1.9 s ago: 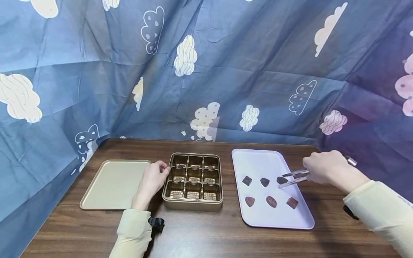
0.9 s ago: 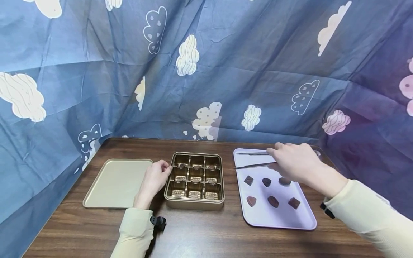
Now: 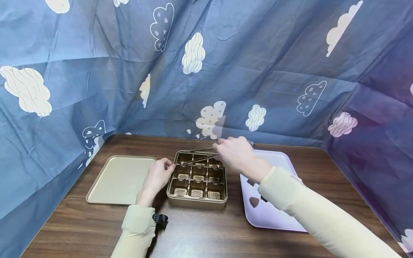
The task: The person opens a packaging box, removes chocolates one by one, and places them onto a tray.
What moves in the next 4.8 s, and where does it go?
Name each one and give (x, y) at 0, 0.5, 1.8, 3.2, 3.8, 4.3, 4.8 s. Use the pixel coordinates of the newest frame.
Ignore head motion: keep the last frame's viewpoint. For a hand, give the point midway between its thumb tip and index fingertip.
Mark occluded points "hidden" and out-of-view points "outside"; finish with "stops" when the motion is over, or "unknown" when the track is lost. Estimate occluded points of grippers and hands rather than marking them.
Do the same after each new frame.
metal tongs: (216, 152) (200, 152) (187, 158) (214, 146) (259, 159) (277, 161) (273, 161)
dark square chocolate: hidden hidden hidden (195, 152) (232, 162) (251, 165) (252, 165)
right hand: (224, 154) (211, 151) (198, 149) (225, 149) (269, 163) (286, 165) (282, 163)

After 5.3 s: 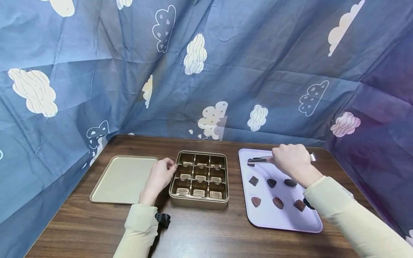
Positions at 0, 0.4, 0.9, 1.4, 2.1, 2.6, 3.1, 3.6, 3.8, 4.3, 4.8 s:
metal tongs: (272, 159) (272, 157) (267, 153) (249, 149) (221, 153) (215, 155) (214, 155) (221, 145) (230, 141) (265, 139) (287, 145)
round brown chocolate: hidden hidden hidden hidden hidden (201, 165) (201, 165) (202, 156) (208, 153) (236, 147) (256, 152)
right hand: (280, 161) (280, 161) (275, 156) (256, 153) (232, 154) (225, 155) (222, 155) (233, 147) (241, 145) (275, 142) (294, 148)

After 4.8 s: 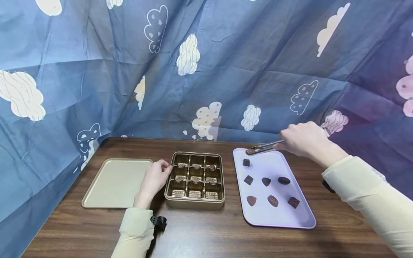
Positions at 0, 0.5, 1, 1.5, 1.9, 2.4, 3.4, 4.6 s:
metal tongs: (280, 143) (289, 151) (286, 155) (286, 157) (285, 153) (263, 151) (236, 152) (228, 154)
round brown chocolate: (250, 151) (260, 157) (262, 162) stops
right hand: (287, 146) (295, 152) (294, 157) (293, 159) (292, 156) (271, 153) (246, 153) (238, 157)

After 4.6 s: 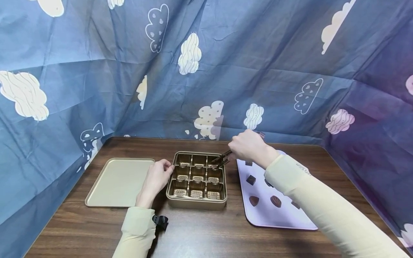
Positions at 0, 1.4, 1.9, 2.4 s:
metal tongs: (230, 153) (272, 151) (304, 161) (309, 171)
oval brown chocolate: (216, 162) (241, 142) (279, 150) (285, 160)
right hand: (240, 157) (281, 153) (320, 164) (326, 173)

